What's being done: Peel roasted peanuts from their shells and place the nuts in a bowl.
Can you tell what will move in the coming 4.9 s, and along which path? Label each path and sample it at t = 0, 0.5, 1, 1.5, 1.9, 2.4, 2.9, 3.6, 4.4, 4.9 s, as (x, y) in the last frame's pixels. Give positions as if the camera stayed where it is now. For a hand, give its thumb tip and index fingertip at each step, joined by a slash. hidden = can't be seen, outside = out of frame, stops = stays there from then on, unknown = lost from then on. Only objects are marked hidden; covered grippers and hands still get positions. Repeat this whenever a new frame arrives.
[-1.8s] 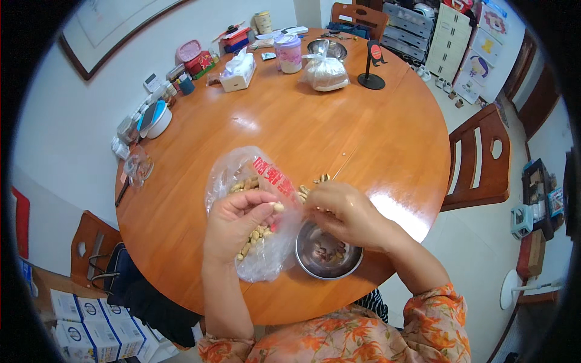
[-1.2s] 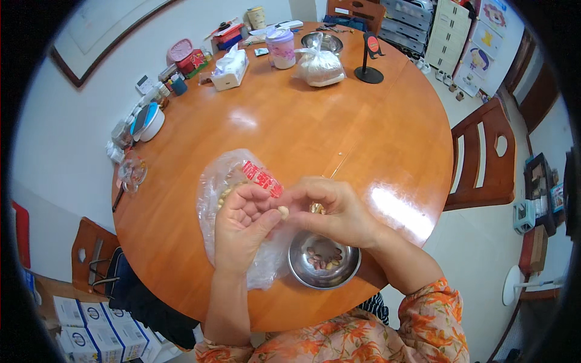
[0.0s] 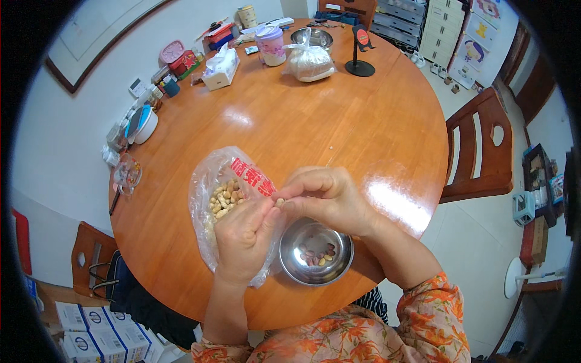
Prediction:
peanut in its shell: (280, 201) (281, 200) (286, 203) (293, 224) (297, 233) (276, 223) hidden hidden hidden hidden
peanut in its shell: hidden hidden hidden hidden hidden hidden hidden hidden (239, 205) (256, 216)
left hand: (277, 209)/(274, 204) (282, 208)/(280, 206) (279, 209)/(284, 208) (286, 228)/(290, 222) (291, 237)/(291, 231) (276, 229)/(275, 222) (278, 206)/(277, 197) (224, 220)/(224, 213) (237, 208)/(236, 204) (248, 211)/(247, 199)
right hand: (284, 206)/(282, 202) (287, 207)/(283, 201) (293, 209)/(287, 202) (307, 229)/(298, 224) (317, 236)/(312, 233) (310, 210)/(307, 205) (316, 191)/(313, 186) (320, 238)/(318, 234) (291, 175)/(283, 169) (269, 215)/(251, 200)

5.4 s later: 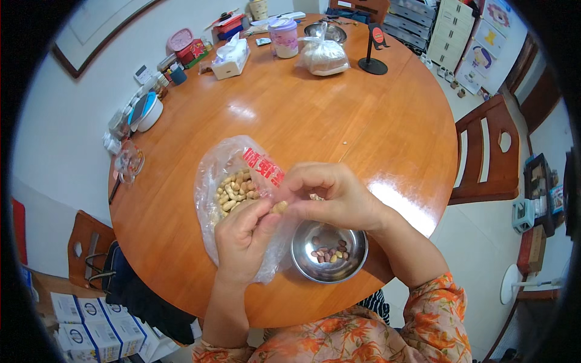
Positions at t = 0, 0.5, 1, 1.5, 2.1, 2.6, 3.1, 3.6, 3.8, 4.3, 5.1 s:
peanut in its shell: (280, 207) (283, 205) (302, 215) (311, 227) hidden hidden hidden hidden hidden hidden hidden
peanut in its shell: hidden hidden hidden hidden hidden (260, 227) (281, 215) (282, 211) (283, 209) (284, 216) (281, 224)
left hand: (278, 216)/(271, 205) (280, 212)/(280, 202) (297, 222)/(308, 213) (299, 230)/(307, 225) (234, 221)/(235, 209) (251, 231)/(252, 219) (275, 220)/(270, 209) (277, 219)/(269, 204) (275, 217)/(271, 205) (270, 215)/(285, 209) (274, 223)/(285, 215)
right hand: (291, 212)/(282, 201) (292, 211)/(291, 202) (316, 216)/(312, 212) (329, 233)/(323, 225) (324, 170)/(320, 161) (313, 175)/(308, 168) (299, 220)/(289, 204) (296, 219)/(289, 205) (298, 215)/(287, 200) (295, 225)/(283, 208) (293, 233)/(289, 217)

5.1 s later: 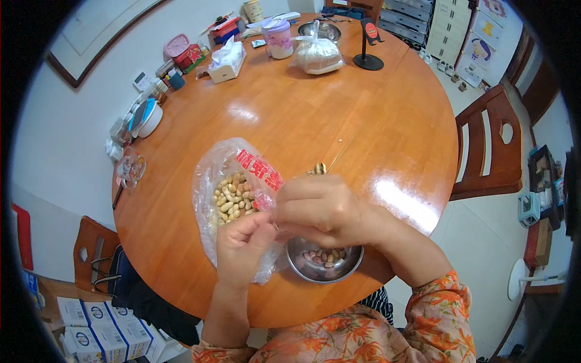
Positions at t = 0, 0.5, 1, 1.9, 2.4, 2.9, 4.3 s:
peanut in its shell: (274, 223) (286, 225) (275, 220) hidden hidden hidden hidden
peanut in its shell: hidden hidden hidden hidden hidden (248, 191) (278, 213)
left hand: (268, 223)/(280, 214) (272, 224)/(287, 219) (271, 221)/(280, 213) (261, 204)/(264, 191) (252, 218)/(249, 204) (247, 197)/(242, 183) (266, 214)/(278, 204)
right hand: (286, 232)/(280, 216) (297, 233)/(294, 220) (321, 240)/(312, 229) (312, 170)/(308, 166) (307, 178)/(308, 173) (297, 189)/(291, 181) (286, 225)/(265, 208)

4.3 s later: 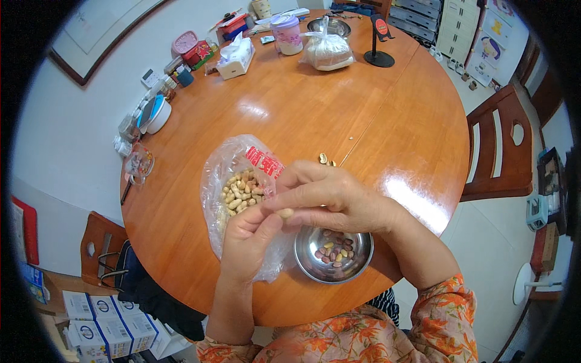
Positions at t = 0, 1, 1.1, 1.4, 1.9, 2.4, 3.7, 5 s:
clear plastic bag of peanuts with red print: (249, 204) (249, 204) (249, 204) (249, 204) (249, 204) (249, 204) (225, 210) (244, 197)
peanut in its shell: (285, 213) (279, 212) (279, 212) (278, 209) (304, 224) (310, 199) hidden hidden
left hand: (272, 214)/(285, 203) (280, 218)/(279, 209) (279, 217)/(278, 209) (271, 213)/(276, 207) (295, 230)/(299, 225) (262, 218)/(263, 206) (244, 209)/(246, 195) (275, 213)/(275, 204)
right hand: (292, 226)/(271, 209) (291, 216)/(292, 210) (291, 217)/(292, 211) (293, 207)/(290, 198) (320, 232)/(312, 225) (327, 198)/(319, 191) (267, 203)/(255, 189) (315, 171)/(304, 164)

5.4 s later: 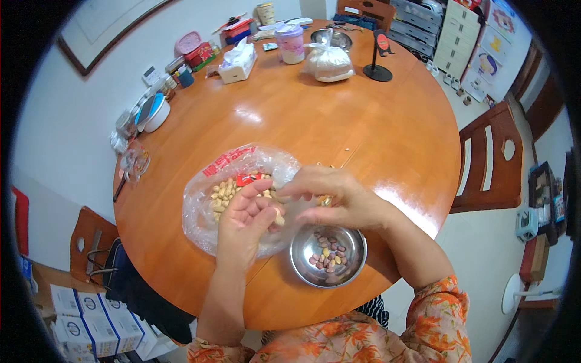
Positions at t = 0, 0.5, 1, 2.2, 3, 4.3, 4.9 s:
peanut in its shell: (278, 217) (281, 213) (288, 206) (288, 206) (292, 212) (294, 216) (286, 210)
left hand: (274, 209)/(267, 182) (272, 208)/(272, 184) (283, 213)/(283, 200) (285, 212)/(289, 210) (287, 218)/(299, 217) (287, 220)/(299, 218) (276, 209)/(291, 221)
right hand: (301, 221)/(285, 199) (295, 227)/(279, 207) (297, 213)/(289, 202) (298, 211)/(292, 203) (304, 218)/(297, 211) (309, 222)/(308, 218) (301, 209)/(292, 198)

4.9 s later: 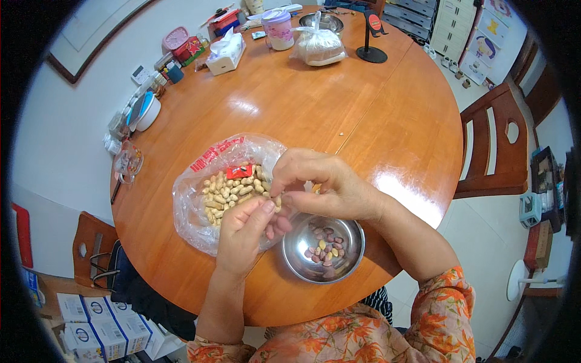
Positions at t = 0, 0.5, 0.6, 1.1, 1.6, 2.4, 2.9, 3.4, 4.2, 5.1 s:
peanut in its shell: (276, 202) (274, 201) (273, 201) (272, 198) stops
left hand: (266, 201)/(283, 214) (263, 197)/(279, 207) (264, 196)/(278, 208) (271, 200)/(279, 209) (272, 197)/(278, 204) (270, 198)/(285, 199) (272, 197)/(270, 185) (278, 199)/(274, 186) (266, 196)/(265, 186) (265, 195)/(269, 185)

